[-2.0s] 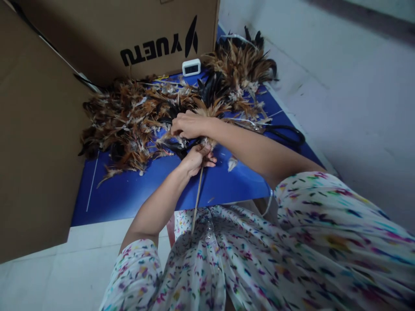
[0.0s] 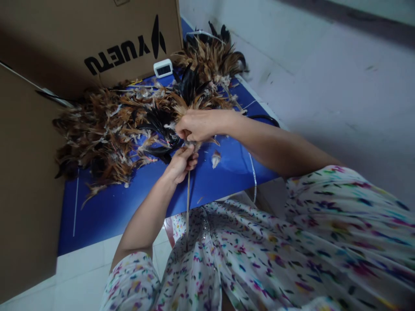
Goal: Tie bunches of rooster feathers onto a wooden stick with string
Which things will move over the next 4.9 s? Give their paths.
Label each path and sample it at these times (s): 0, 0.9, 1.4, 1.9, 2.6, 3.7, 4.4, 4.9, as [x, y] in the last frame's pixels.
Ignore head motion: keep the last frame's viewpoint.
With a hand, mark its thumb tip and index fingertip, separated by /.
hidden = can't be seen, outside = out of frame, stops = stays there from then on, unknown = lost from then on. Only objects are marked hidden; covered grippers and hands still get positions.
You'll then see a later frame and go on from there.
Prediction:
wooden stick with rooster feathers: [191, 108] [195, 109] [199, 101] [205, 98] [203, 102] hidden [180, 117] [177, 125]
reddish-brown feather bunch: hidden hidden hidden hidden hidden [100, 163] [93, 134] [167, 104]
left hand: [199, 142]/[192, 152] [204, 141]/[195, 149] [202, 143]/[197, 150] [190, 137]/[202, 146] [201, 144]/[203, 151] unknown
right hand: [188, 140]/[184, 141] [184, 135]/[186, 137] [185, 127]/[187, 131] [191, 124]/[191, 130] [189, 132]/[194, 140] [116, 164]/[112, 170] [102, 148]/[108, 147] [157, 117]/[169, 117]

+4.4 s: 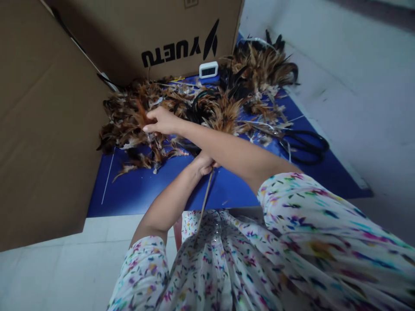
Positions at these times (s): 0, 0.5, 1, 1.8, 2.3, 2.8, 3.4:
wooden stick with rooster feathers: [222, 116] [219, 123] [224, 113] [228, 111] [239, 113] [247, 102] [254, 103]
reddish-brown feather bunch: [142, 116] [223, 99] [227, 120] [226, 122] hidden hidden hidden
left hand: [222, 141]/[227, 143] [226, 139]/[221, 147] [228, 145]/[225, 149] [233, 140]/[223, 149] unknown
right hand: [146, 130]/[150, 131] [209, 111]/[219, 113] [216, 135]/[223, 135] [219, 136]/[228, 138] [223, 140]/[223, 144] [223, 128]/[224, 137] [231, 124]/[226, 136]

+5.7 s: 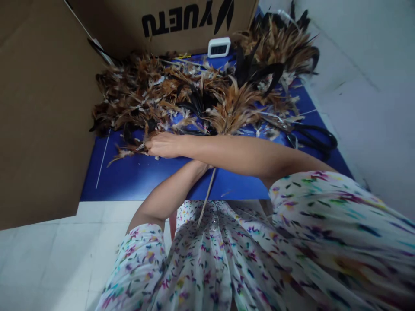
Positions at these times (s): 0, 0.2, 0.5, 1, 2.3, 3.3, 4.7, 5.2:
wooden stick with rooster feathers: hidden hidden [241, 101] [245, 94] [246, 104] [238, 97] [232, 96] [236, 95]
small feather tuft with white base: [144, 147] [148, 136] [221, 122] [228, 136] hidden hidden hidden hidden
white string: [308, 154] [308, 154] [308, 154] [308, 154] [308, 154] [304, 175] [298, 178] [264, 149]
right hand: [152, 154]/[154, 154] [157, 135]/[154, 137] [225, 119]/[218, 124] [231, 134]/[224, 139] [234, 136]/[227, 141] [298, 136]/[285, 136] [294, 199]/[289, 197] [285, 162]/[284, 162]

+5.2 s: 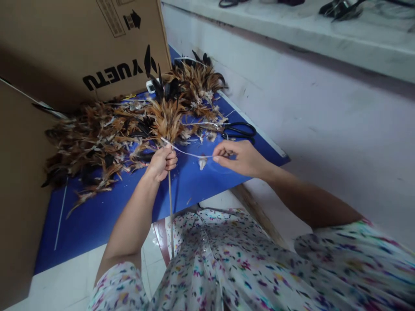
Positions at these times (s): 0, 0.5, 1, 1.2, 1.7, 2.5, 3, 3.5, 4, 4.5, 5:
wooden stick with rooster feathers: [167, 121] [150, 118] [156, 122] [148, 121] [164, 122] [179, 115] [171, 120] [180, 139] [180, 166] [174, 91] [168, 117]
white string: [193, 155] [187, 141] [182, 138] [182, 137] [181, 140] [184, 136] [177, 135] [169, 125] [160, 141] [155, 138] [164, 141]
left hand: [174, 141]/[169, 152] [164, 137]/[161, 149] [165, 139]/[165, 148] [160, 138]/[160, 147] [174, 140]/[171, 153] [167, 147]/[166, 148] [148, 140]/[148, 142] [149, 146]/[149, 148] [136, 153]/[131, 161] [141, 127]/[142, 132] [142, 144]/[143, 141]
right hand: [215, 159]/[216, 159] [202, 142]/[199, 145] [195, 137]/[192, 140] [197, 134]/[194, 139] [192, 135]/[189, 139] [190, 130]/[190, 133] [191, 134]/[189, 138] [170, 114]/[172, 117] [167, 132]/[167, 132] [160, 150]/[156, 153] [171, 143]/[168, 148]

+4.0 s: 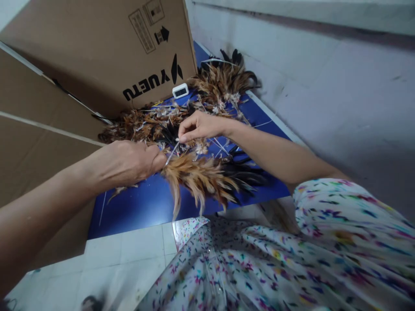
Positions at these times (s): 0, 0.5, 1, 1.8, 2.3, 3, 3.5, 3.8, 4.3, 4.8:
wooden stick with rooster feathers: [191, 175] [190, 104] [185, 126] [192, 149] [207, 156] [188, 116] [191, 126] [188, 129] [191, 129] [195, 132]
white string: [172, 152] [170, 149] [177, 151] [178, 136] [181, 140] [185, 144] [188, 151] [188, 152] [188, 153] [191, 154]
left hand: [153, 161]/[150, 166] [158, 138]/[160, 141] [161, 150]/[163, 147] [173, 140]/[172, 152] [186, 133]/[179, 134] [188, 143]/[182, 147] [192, 148]/[189, 153] [192, 148]/[189, 156] [186, 152]/[188, 161] [188, 158]/[190, 157]
right hand: [181, 142]/[182, 142] [174, 158]/[172, 159] [184, 153]/[182, 156] [186, 134]/[184, 136] [190, 132]/[190, 134] [191, 145]/[192, 147] [191, 149]/[192, 152] [191, 151]/[191, 153] [190, 153]/[192, 154] [192, 154]/[193, 156]

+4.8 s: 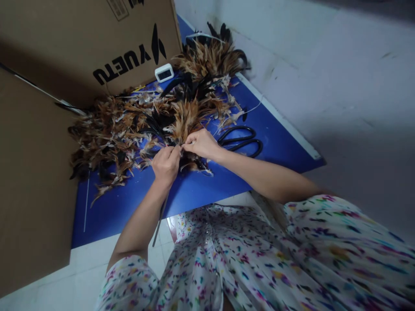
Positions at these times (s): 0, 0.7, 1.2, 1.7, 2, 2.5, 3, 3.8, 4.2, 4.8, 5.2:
wooden stick with rooster feathers: [184, 121] [181, 125] [185, 127] [183, 126] [180, 129] [180, 128] [180, 128] [181, 126] stops
white string: [182, 147] [184, 151] [186, 148] [180, 150] [175, 154] [180, 154] [180, 156] [185, 161] stops
left hand: [179, 151]/[180, 150] [184, 151]/[184, 153] [186, 151]/[182, 150] [182, 151]/[182, 153] [176, 152]/[178, 154] [178, 153]/[177, 154] [182, 154]/[175, 155] [178, 158]/[180, 159] stops
right hand: [183, 147]/[184, 148] [187, 147]/[185, 151] [191, 149]/[189, 153] [181, 151]/[181, 154] [177, 153]/[177, 158] [182, 149]/[182, 151] [183, 152]/[181, 155] [185, 149]/[178, 150] [183, 148]/[178, 151] [184, 147]/[179, 146] [183, 148]/[178, 152]

